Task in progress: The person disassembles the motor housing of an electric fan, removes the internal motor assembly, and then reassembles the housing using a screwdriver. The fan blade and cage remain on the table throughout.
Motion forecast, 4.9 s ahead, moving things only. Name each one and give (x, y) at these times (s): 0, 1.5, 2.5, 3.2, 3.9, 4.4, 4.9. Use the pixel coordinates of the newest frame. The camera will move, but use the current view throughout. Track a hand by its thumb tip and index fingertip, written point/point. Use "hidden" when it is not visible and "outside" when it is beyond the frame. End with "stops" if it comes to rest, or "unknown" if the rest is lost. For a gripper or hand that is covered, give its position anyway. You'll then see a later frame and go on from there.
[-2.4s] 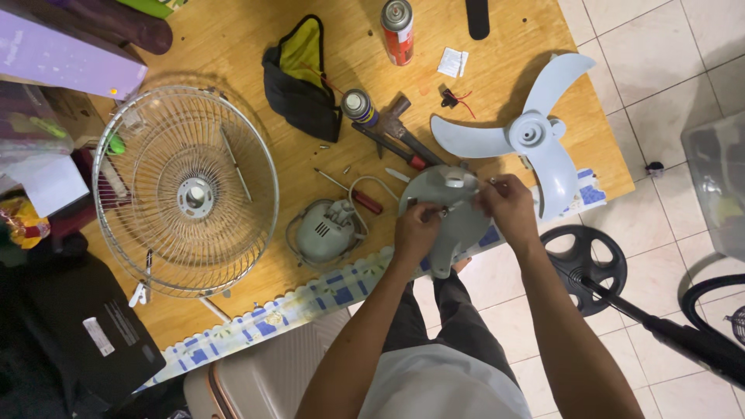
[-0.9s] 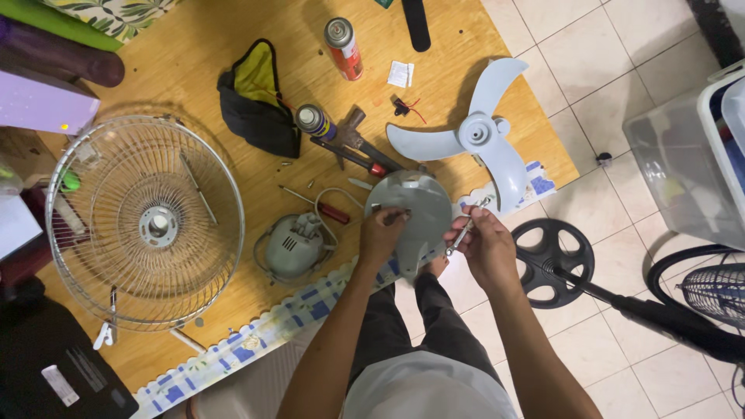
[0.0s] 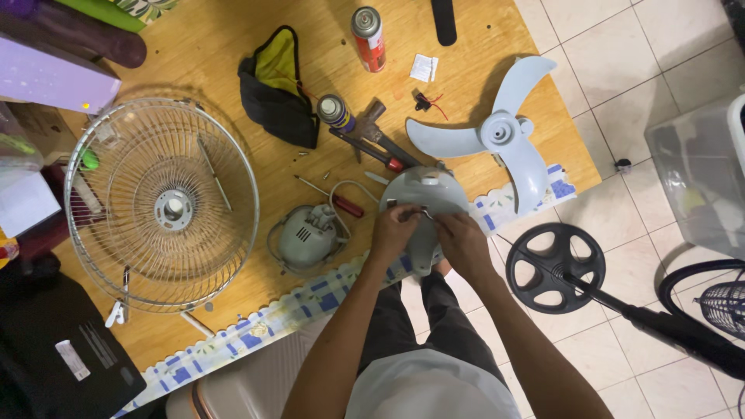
small silver wrench: (434, 220) (459, 223) (427, 228) (430, 222) (429, 221) (422, 224) (458, 336)
left hand: (419, 215)/(419, 208) (425, 215)/(422, 200) (412, 217)/(411, 207) (411, 210)/(410, 206) (409, 210)/(410, 206) (406, 204)/(417, 202) (446, 309)/(441, 301)
right hand: (439, 227)/(437, 217) (476, 247)/(469, 233) (435, 236)/(432, 234) (442, 227)/(448, 225) (437, 230)/(441, 225) (433, 247)/(429, 234) (472, 375)/(481, 354)

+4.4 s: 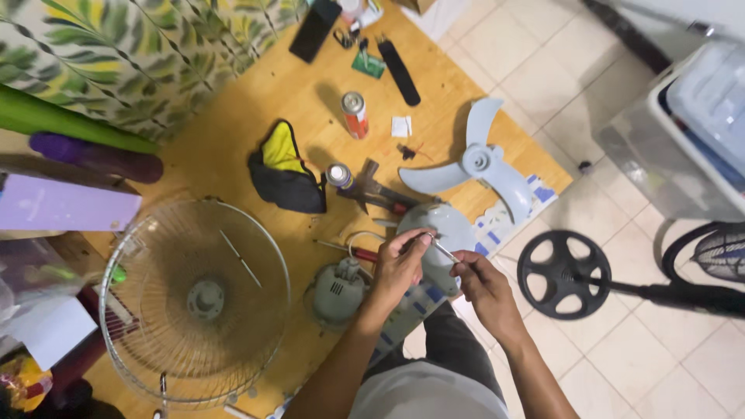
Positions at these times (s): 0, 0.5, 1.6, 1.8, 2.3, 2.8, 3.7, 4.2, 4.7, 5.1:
small silver wrench: (446, 251) (506, 319) outside (573, 405) (476, 307) (447, 269) (431, 247) (418, 250) (404, 253) (393, 256)
left hand: (428, 238)/(435, 234) (494, 310)/(487, 307) outside outside/(561, 404) (467, 307)/(465, 302) (433, 262)/(435, 260) (421, 247)/(420, 240) (378, 282)/(380, 274) (373, 283)/(369, 273) (384, 292)/(380, 282)
right hand: (461, 268)/(453, 259) (537, 358)/(538, 338) outside outside (493, 319)/(480, 315) (460, 280)/(456, 272) (442, 249)/(442, 248) (400, 283)/(392, 260) (394, 301)/(380, 286) (469, 310)/(464, 307)

